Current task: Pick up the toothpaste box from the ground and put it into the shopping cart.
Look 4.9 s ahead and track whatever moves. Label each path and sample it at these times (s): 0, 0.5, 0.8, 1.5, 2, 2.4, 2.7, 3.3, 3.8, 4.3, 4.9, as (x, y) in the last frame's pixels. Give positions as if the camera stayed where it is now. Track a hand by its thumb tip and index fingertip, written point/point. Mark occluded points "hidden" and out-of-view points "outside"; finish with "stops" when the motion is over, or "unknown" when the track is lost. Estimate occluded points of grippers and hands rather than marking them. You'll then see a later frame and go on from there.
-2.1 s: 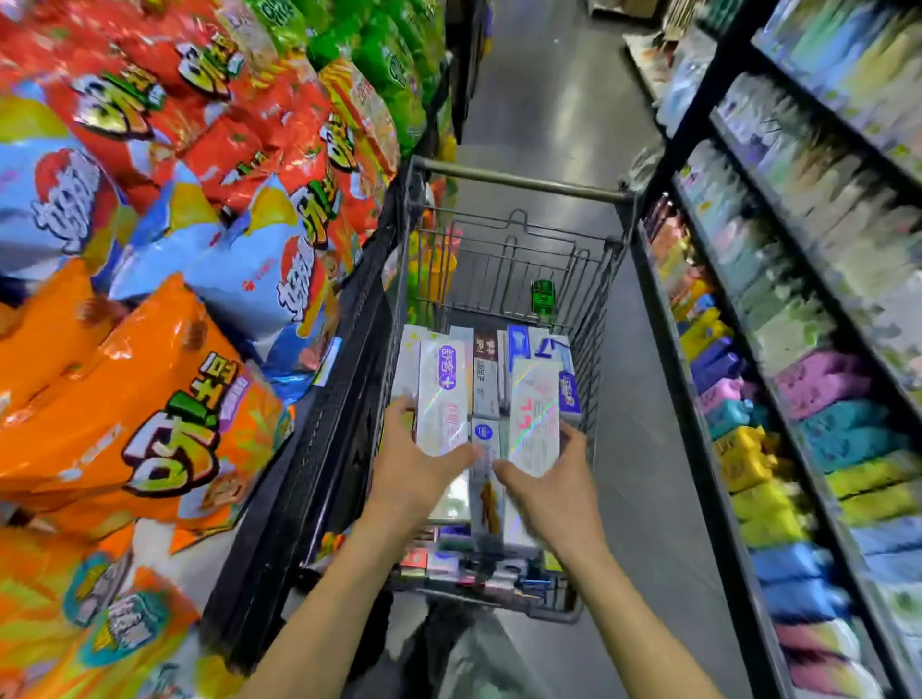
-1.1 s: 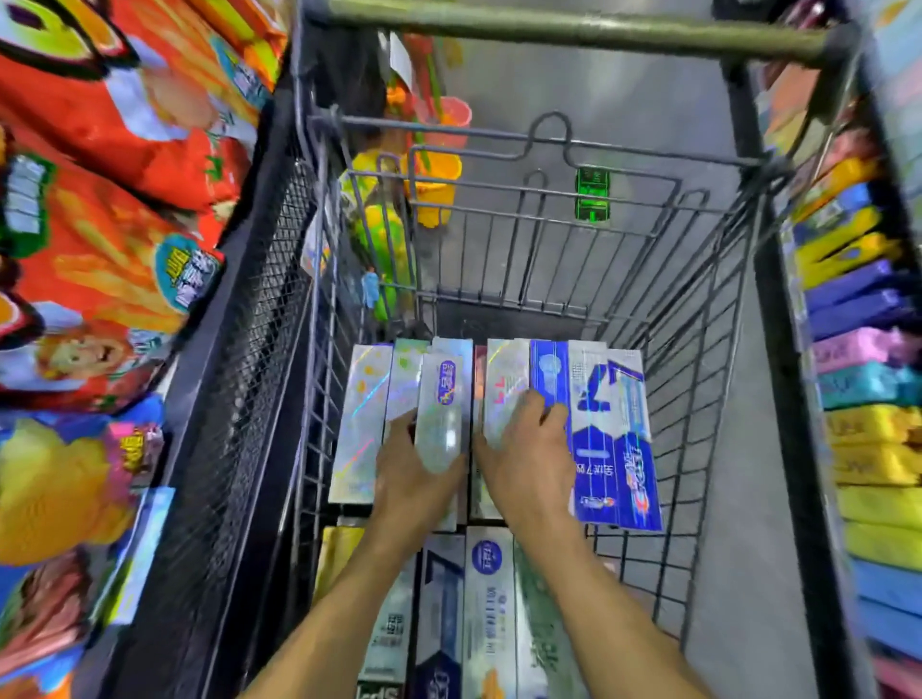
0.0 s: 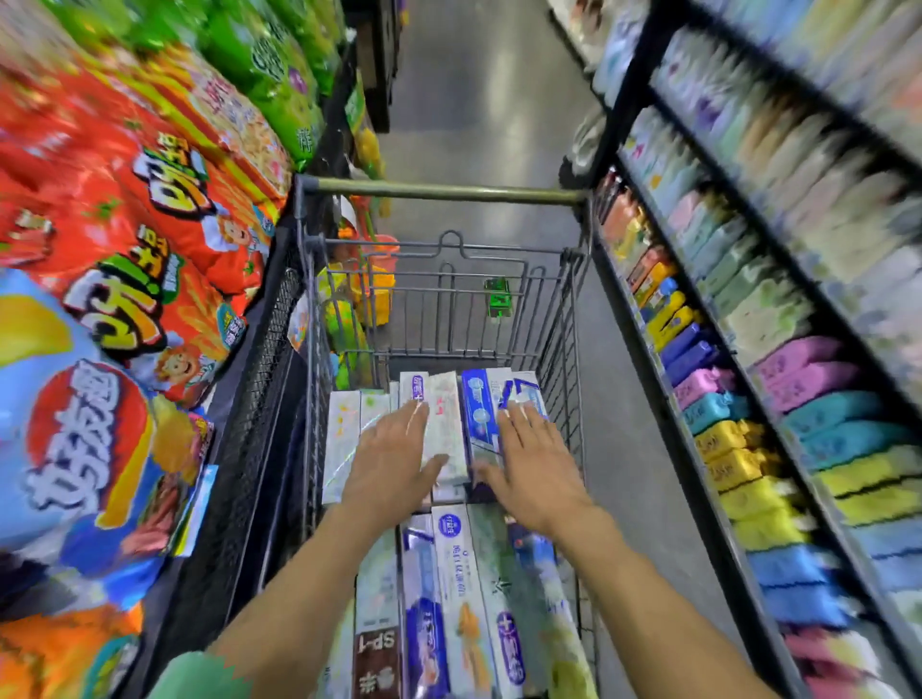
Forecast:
left hand: (443, 451)/(421, 402) (611, 676)/(607, 550) outside unknown
right hand: (479, 454)/(504, 407) outside/(849, 666) outside unknown

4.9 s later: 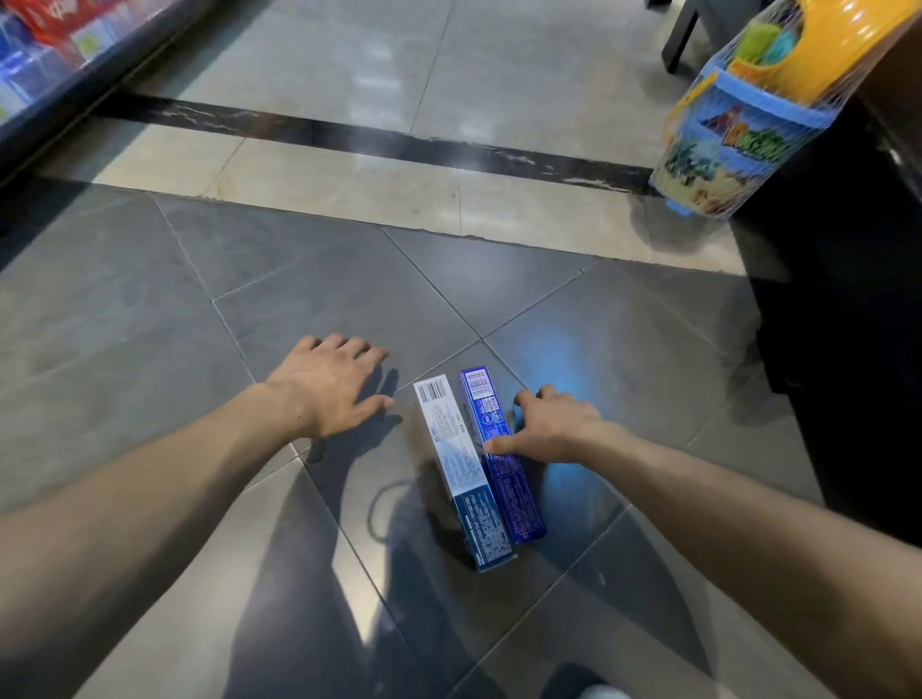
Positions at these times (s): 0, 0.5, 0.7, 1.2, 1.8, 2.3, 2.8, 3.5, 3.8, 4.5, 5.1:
white and teal SP-1 toothpaste box: (462, 470) (462, 470) (463, 470) (468, 458) (426, 338) outside hidden hidden hidden hidden hidden
blue Crest toothpaste box: (503, 453) (531, 444) (541, 414) (561, 417) (521, 330) outside hidden hidden hidden hidden hidden
left hand: (393, 395)/(385, 345) (426, 398)/(405, 358) (459, 414)/(412, 414) (474, 431)/(446, 420) (457, 289)/(438, 318) outside unknown
right hand: (479, 444)/(515, 406) (519, 438)/(529, 431) (537, 405)/(536, 406) (546, 400)/(545, 413) (501, 315)/(507, 322) outside unknown

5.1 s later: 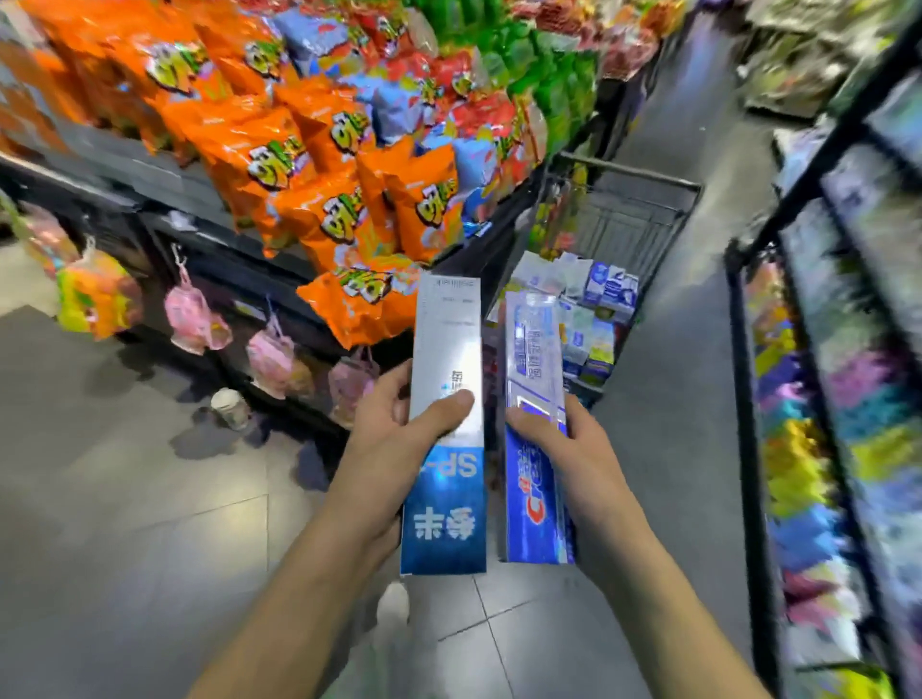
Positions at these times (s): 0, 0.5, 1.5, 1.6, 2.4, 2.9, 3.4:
white and teal SP-1 toothpaste box: (445, 425) (490, 279) (532, 227) (533, 232) (530, 237) (538, 257) (534, 261)
blue Crest toothpaste box: (536, 428) (549, 287) (565, 232) (565, 237) (547, 262) stops
left hand: (463, 401)/(450, 366) (521, 271)/(498, 259) (543, 228)/(538, 214) (543, 233)/(539, 218) (544, 236)/(538, 225) (547, 260)/(545, 246) (545, 262)/(533, 248)
right hand: (503, 414)/(512, 391) (525, 286)/(552, 276) (558, 234)/(572, 237) (559, 237)/(573, 242) (540, 262)/(558, 264) (553, 261)/(559, 261) (554, 260)/(560, 260)

